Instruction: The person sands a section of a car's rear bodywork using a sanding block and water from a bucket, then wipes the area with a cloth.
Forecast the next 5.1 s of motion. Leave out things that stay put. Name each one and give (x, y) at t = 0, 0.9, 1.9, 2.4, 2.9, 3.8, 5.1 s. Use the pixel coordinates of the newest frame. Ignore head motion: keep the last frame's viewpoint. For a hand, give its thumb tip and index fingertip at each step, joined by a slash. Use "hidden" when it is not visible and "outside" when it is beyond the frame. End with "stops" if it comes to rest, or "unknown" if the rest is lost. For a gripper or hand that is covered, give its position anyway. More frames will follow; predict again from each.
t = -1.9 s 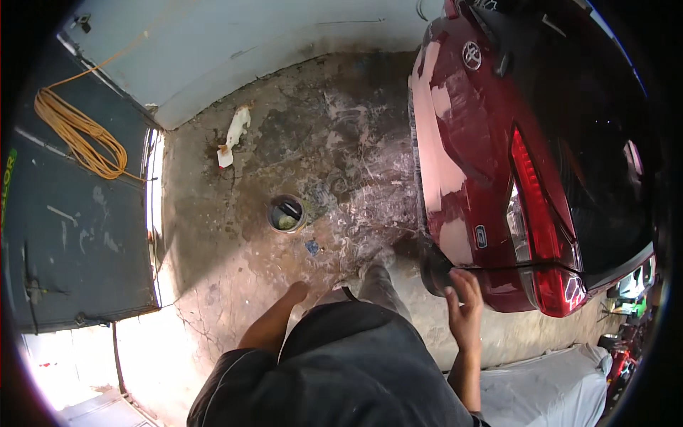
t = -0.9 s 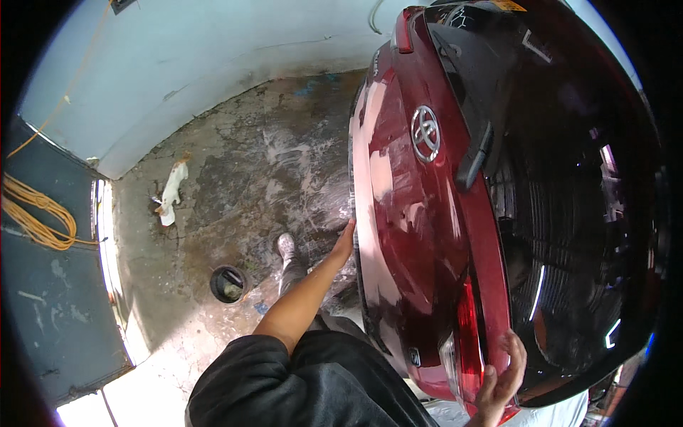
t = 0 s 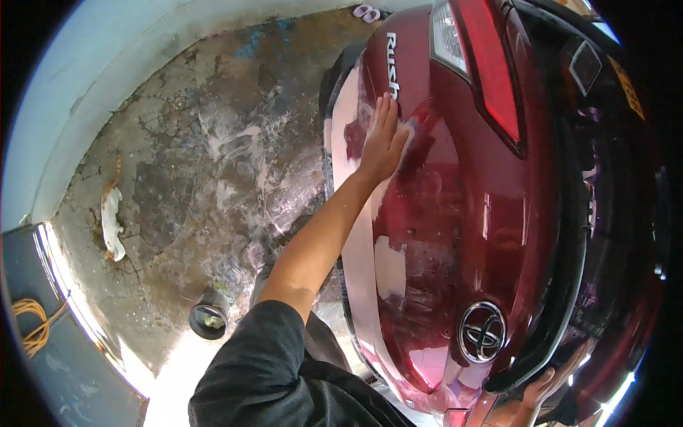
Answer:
left hand: (398, 135)/(385, 104) (374, 202)/(360, 174) (362, 171)/(351, 157) (368, 184)/(359, 171) (369, 172)/(354, 159) (343, 144)/(352, 141) (263, 212)/(264, 207)
right hand: (552, 371)/(582, 347) (549, 373)/(574, 360) (550, 369)/(572, 358) (554, 362)/(584, 343) (552, 360)/(582, 340) (535, 358)/(569, 341) (200, 262)/(200, 272)

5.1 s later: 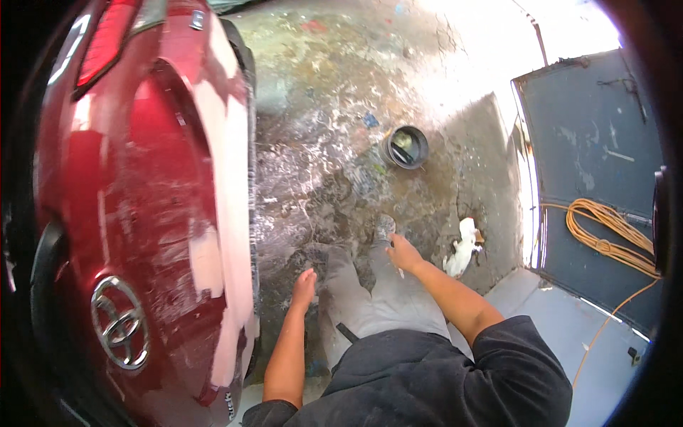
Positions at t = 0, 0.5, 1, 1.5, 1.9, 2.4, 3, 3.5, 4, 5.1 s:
dark grey bucket: (404, 147) (404, 147) (406, 147) (377, 180) (365, 197) stops
folded black sandpaper sheet: (400, 154) (400, 154) (400, 154) (400, 154) (400, 154) (364, 206) (371, 198) (370, 198) (369, 206) (360, 202)
left hand: (314, 274)/(313, 270) (369, 260)/(366, 259) (374, 255)/(374, 255) (364, 247)/(364, 247) (350, 206)/(350, 210) (353, 204)/(353, 206) (360, 203)/(360, 203) (359, 204)/(359, 205) (346, 213)/(345, 216) (356, 220)/(359, 222)
right hand: (386, 249)/(390, 235) (393, 198)/(398, 190) (394, 167)/(398, 157) (370, 203)/(369, 201) (364, 220)/(364, 214) (363, 208)/(364, 203) (369, 205)/(371, 201) (369, 203)/(368, 205) (363, 207)/(367, 205) (362, 227)/(367, 213)

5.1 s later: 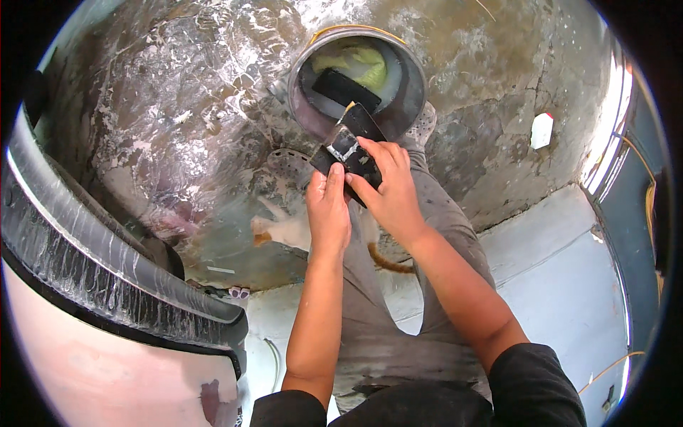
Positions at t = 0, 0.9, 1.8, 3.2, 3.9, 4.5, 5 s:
yellow-green cloth: (354, 64) (354, 64) (375, 78) outside outside outside outside
black and yellow sanding block: (350, 145) (368, 127) (419, 146) (539, 411) (219, 406) (184, 420) (185, 422)
black sandpaper sheet: (348, 152) (365, 128) (417, 148) (545, 396) (216, 405) (181, 420) (182, 422)
left hand: (334, 162)/(342, 163) (370, 133)/(361, 135) (387, 122)/(370, 80) outside outside outside outside
right hand: (353, 180)/(362, 140) (378, 157)/(389, 114) (419, 133)/(409, 125) (519, 387)/(485, 388) (213, 415)/(205, 399) outside/(179, 411) outside/(178, 410)

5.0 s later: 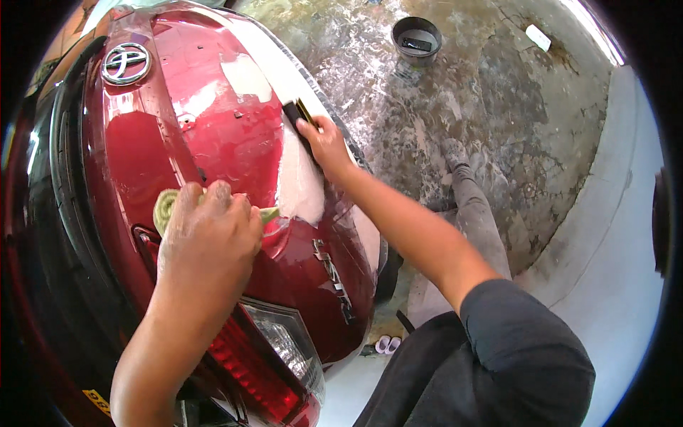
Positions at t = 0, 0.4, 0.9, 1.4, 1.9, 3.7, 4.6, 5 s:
yellow-green cloth: (197, 216) (215, 200) (212, 215) (213, 223) (218, 216) (223, 209) (216, 217) (213, 219)
black and yellow sanding block: (302, 124) (302, 118) (288, 131) (290, 178) (300, 157) (284, 119) (275, 147) (299, 201)
black sandpaper sheet: (299, 124) (299, 118) (286, 132) (287, 178) (298, 158) (282, 120) (273, 148) (299, 201)
left hand: (245, 234)/(244, 227) (258, 220)/(254, 214) (252, 225)/(251, 220) (252, 229)/(250, 224) (256, 226)/(255, 221) (262, 238)/(262, 232) (260, 240)/(256, 241) (261, 244)/(257, 243)
right hand: (298, 131)/(300, 134) (296, 131)/(300, 129) (290, 141)/(294, 136) (291, 171)/(297, 161) (301, 160)/(305, 152) (281, 142)/(289, 133) (278, 171)/(279, 145) (315, 223)/(303, 197)

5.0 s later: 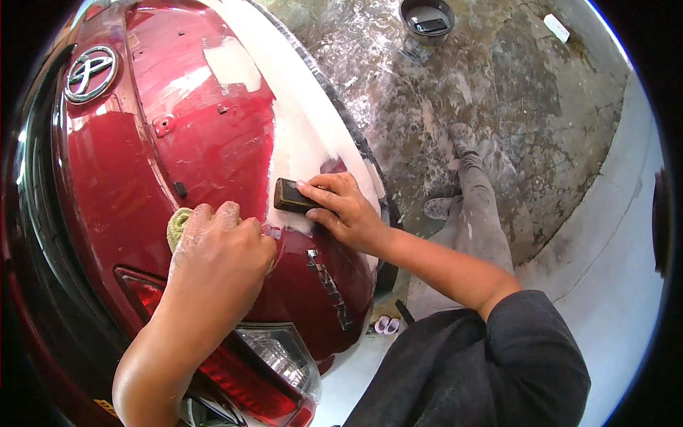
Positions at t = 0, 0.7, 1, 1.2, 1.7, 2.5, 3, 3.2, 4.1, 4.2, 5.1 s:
yellow-green cloth: (201, 232) (202, 231) (201, 227) (200, 227) (196, 234) (193, 230) (184, 230) (191, 217) (168, 158) (163, 161) (164, 173)
black and yellow sanding block: (300, 197) (289, 185) (300, 191) (288, 162) (288, 198) (275, 153) (283, 188) (286, 85) (296, 103) (290, 86) (296, 84)
black sandpaper sheet: (299, 197) (288, 186) (299, 192) (287, 163) (286, 199) (274, 154) (281, 189) (285, 86) (295, 103) (289, 86) (296, 84)
left hand: (255, 257)/(250, 256) (261, 255)/(257, 251) (254, 249)/(254, 242) (251, 248)/(252, 242) (251, 252)/(250, 248) (249, 249)/(247, 244) (243, 239)/(238, 238) (252, 227)/(248, 228) (215, 178)/(215, 178) (217, 176)/(218, 179) (218, 180)/(225, 165)
right hand: (317, 221)/(304, 194) (307, 210)/(297, 182) (306, 205)/(301, 177) (295, 187)/(294, 161) (294, 203)/(295, 176) (283, 170)/(283, 146) (287, 191)/(287, 166) (289, 85)/(291, 78) (287, 109)/(290, 105) (285, 87)/(287, 88) (284, 90)/(286, 91)

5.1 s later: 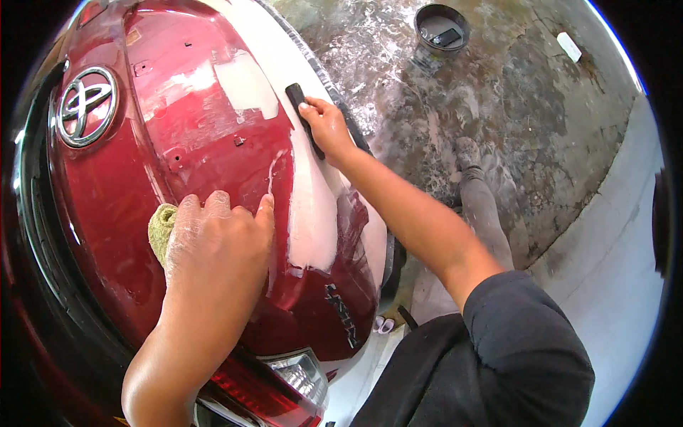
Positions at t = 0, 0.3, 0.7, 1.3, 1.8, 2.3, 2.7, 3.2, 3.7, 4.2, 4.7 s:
yellow-green cloth: (181, 235) (178, 243) (179, 242) (184, 235) (181, 239) (181, 246) (191, 251) (200, 252) (196, 265) (204, 246) (195, 244)
black and yellow sanding block: (302, 112) (296, 139) (300, 151) (302, 120) (299, 145) (300, 187) (300, 194) (303, 235) (297, 222) (309, 160) (310, 135)
black sandpaper sheet: (302, 112) (296, 139) (300, 151) (302, 120) (298, 145) (299, 188) (298, 195) (301, 236) (295, 223) (308, 160) (310, 135)
left hand: (239, 242)/(243, 223) (243, 240)/(252, 214) (243, 243)/(252, 215) (246, 242)/(257, 211) (238, 249)/(240, 242) (239, 253)/(242, 248) (249, 279)/(251, 270) (254, 291)/(256, 280) (256, 288)/(267, 269) (256, 279)/(266, 260) (261, 274)/(261, 252)
right hand: (291, 120)/(292, 118) (301, 141)/(305, 130) (304, 158)/(306, 143) (305, 124)/(306, 118) (304, 155)/(305, 144) (307, 186)/(309, 167) (305, 206)/(309, 184) (303, 229)/(302, 205) (303, 224)/(304, 197) (307, 173)/(311, 154) (316, 145)/(319, 133)

